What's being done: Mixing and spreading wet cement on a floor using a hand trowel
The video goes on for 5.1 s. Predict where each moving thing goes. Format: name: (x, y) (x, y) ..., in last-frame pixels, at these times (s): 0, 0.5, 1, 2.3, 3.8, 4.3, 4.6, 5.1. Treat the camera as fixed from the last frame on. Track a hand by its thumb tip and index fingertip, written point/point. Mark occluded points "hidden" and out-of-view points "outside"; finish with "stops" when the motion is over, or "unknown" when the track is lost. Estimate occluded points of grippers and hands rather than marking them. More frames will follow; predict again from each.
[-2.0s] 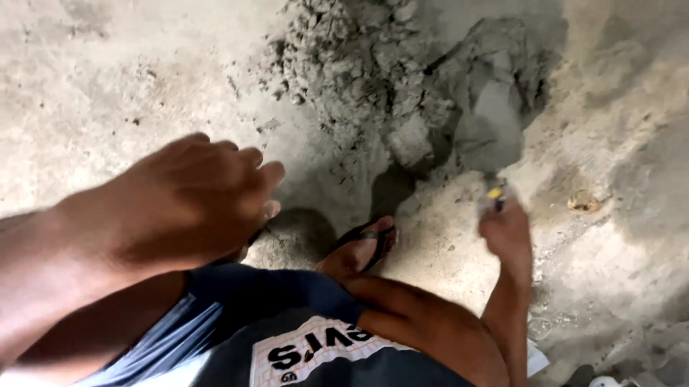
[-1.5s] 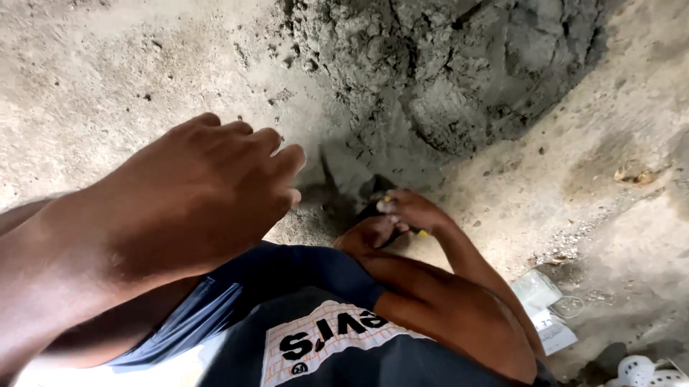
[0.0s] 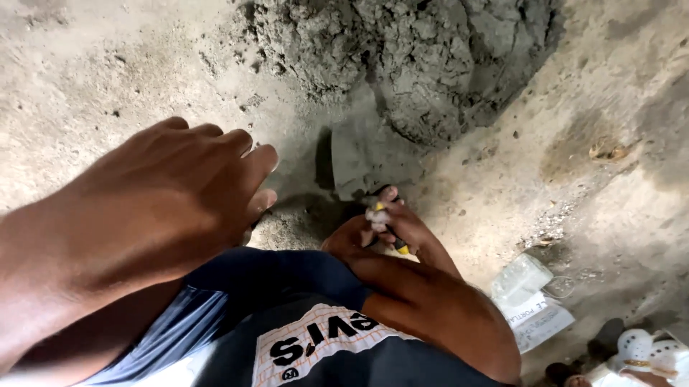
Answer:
hand trowel with yellow and black handle: (358, 177) (442, 121) (495, 111) (500, 92) (485, 90) (513, 95) (502, 99) (488, 92)
left hand: (260, 192)/(226, 213) (251, 235)/(250, 205) (269, 210)/(256, 205) (280, 212)/(261, 203) (280, 209)/(270, 189) (289, 196)/(282, 175) (295, 198)/(276, 192) (295, 196)/(289, 172)
right hand: (376, 210)/(372, 209) (433, 149)/(432, 155) (458, 143)/(454, 156) (480, 129)/(490, 131) (477, 110)/(454, 110) (518, 128)/(498, 120) (508, 128)/(489, 128) (494, 119)/(478, 122)

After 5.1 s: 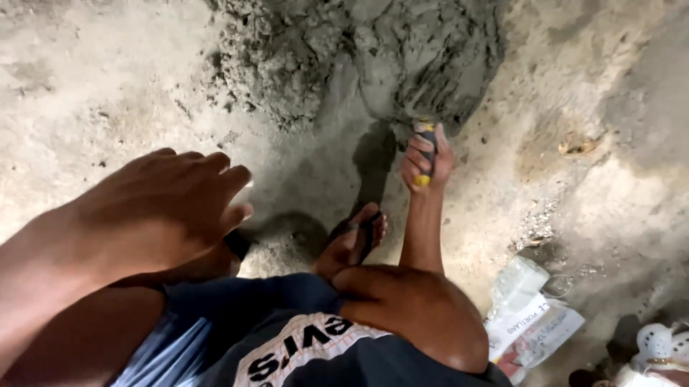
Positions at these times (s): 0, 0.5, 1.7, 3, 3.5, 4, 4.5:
hand trowel with yellow and black handle: (428, 111) (334, 128) (389, 111) (480, 112) (488, 108) (443, 102) (446, 112)
left hand: (243, 224)/(240, 204) (246, 236)/(240, 226) (244, 233)/(245, 190) (245, 207)/(226, 203) (242, 208)/(223, 204) (247, 213)/(231, 211) (236, 212)/(221, 213)
right hand: (441, 134)/(424, 139) (344, 151)/(337, 157) (394, 135)/(386, 143) (462, 154)/(471, 156) (451, 144)/(455, 154) (427, 135)/(428, 148) (433, 157)/(447, 157)

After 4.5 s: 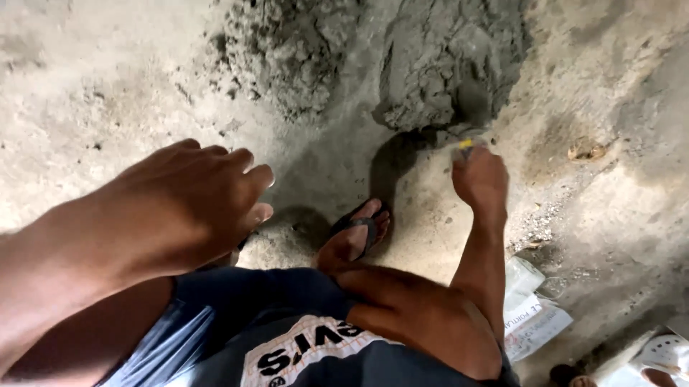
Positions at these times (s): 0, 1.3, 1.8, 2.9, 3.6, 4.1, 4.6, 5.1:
hand trowel with yellow and black handle: (469, 118) (443, 148) (596, 52) (522, 53) (589, 32) (529, 90) (614, 81) (526, 99)
left hand: (259, 226)/(242, 224) (241, 251)/(237, 221) (239, 243)/(232, 222) (229, 266)/(218, 228) (249, 256)/(231, 237) (234, 263)/(225, 230) (251, 248)/(236, 214) (239, 243)/(224, 212)
right hand: (451, 164)/(465, 164) (435, 167)/(434, 174) (561, 104)/(561, 102) (519, 85)/(540, 80) (584, 75)/(598, 73) (523, 123)/(536, 119) (596, 125)/(608, 119) (516, 142)/(525, 136)

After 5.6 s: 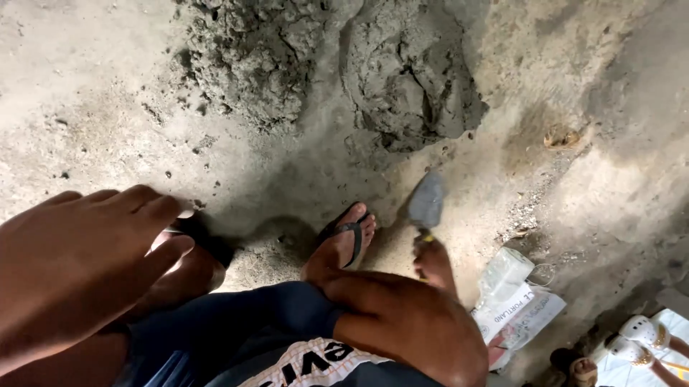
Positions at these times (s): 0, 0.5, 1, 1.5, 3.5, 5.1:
hand trowel with yellow and black handle: (426, 213) (446, 150) (498, 150) (476, 130) hidden hidden
left hand: (192, 251)/(187, 216) (187, 296)/(187, 259) (190, 274)/(191, 229) (193, 275)/(187, 244) outside/(208, 296) (109, 385)/(105, 322)
right hand: (439, 216)/(433, 222) (428, 182)/(429, 185) (444, 179)/(455, 174) (442, 172)/(446, 174) unknown

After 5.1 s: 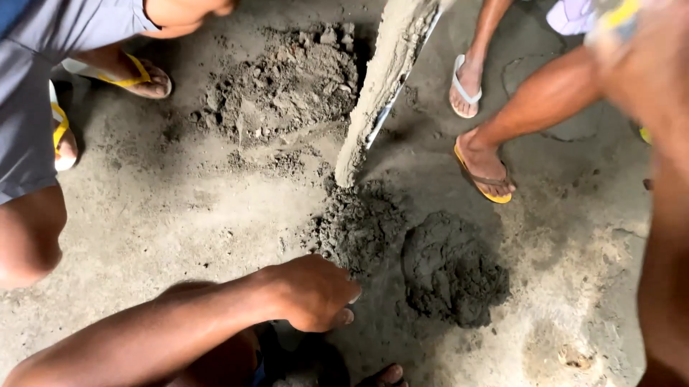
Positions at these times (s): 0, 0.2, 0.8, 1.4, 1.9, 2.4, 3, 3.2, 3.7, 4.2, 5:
hand trowel with yellow and black handle: (614, 19) (475, 63) (401, 184) (450, 121) (520, 31) (352, 149) (376, 192) (391, 173) (379, 159) (366, 158) (369, 165)
left hand: (354, 321)/(338, 304) (357, 324)/(326, 321) (362, 331)/(350, 318) (377, 372)/(371, 342) (345, 375)/(349, 354) (324, 354)/(336, 356) (315, 349)/(313, 340) (309, 347)/(336, 328) (337, 336)/(327, 325) (365, 316)/(329, 315) (394, 315)/(347, 311)
right hand: (602, 32)/(636, 9) (492, 105)/(517, 96) (408, 224)/(423, 200) (590, 238)/(560, 250) (529, 95)/(521, 72) (354, 196)/(362, 203) (394, 218)/(400, 209) (426, 196)/(426, 190) (400, 183)/(407, 178) (387, 185)/(391, 182) (394, 189)/(397, 191)

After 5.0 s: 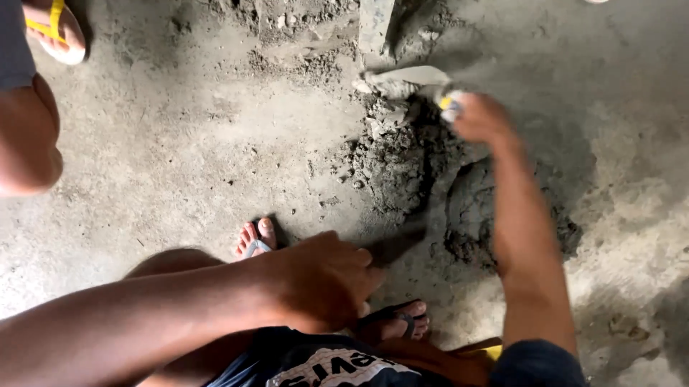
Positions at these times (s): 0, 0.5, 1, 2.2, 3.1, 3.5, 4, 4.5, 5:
hand trowel with yellow and black handle: (422, 80) (460, 37) (445, 121) (488, 182) (310, 79) (355, 108) (389, 118) (387, 180) (390, 153)
left hand: (408, 339)/(350, 303) (375, 304)/(362, 286) (380, 328)/(370, 318) (419, 365)/(423, 332) (297, 281)/(295, 266) (309, 114)/(313, 115) (453, 22)/(447, 30) (468, 92)/(459, 92) (480, 104)/(466, 95)
right hand: (451, 118)/(455, 121) (463, 64)/(470, 64) (466, 149)/(471, 157) (503, 219)/(508, 216) (312, 105)/(312, 103) (335, 132)/(331, 136) (376, 133)/(368, 134) (387, 187)/(365, 184) (396, 156)/(373, 154)

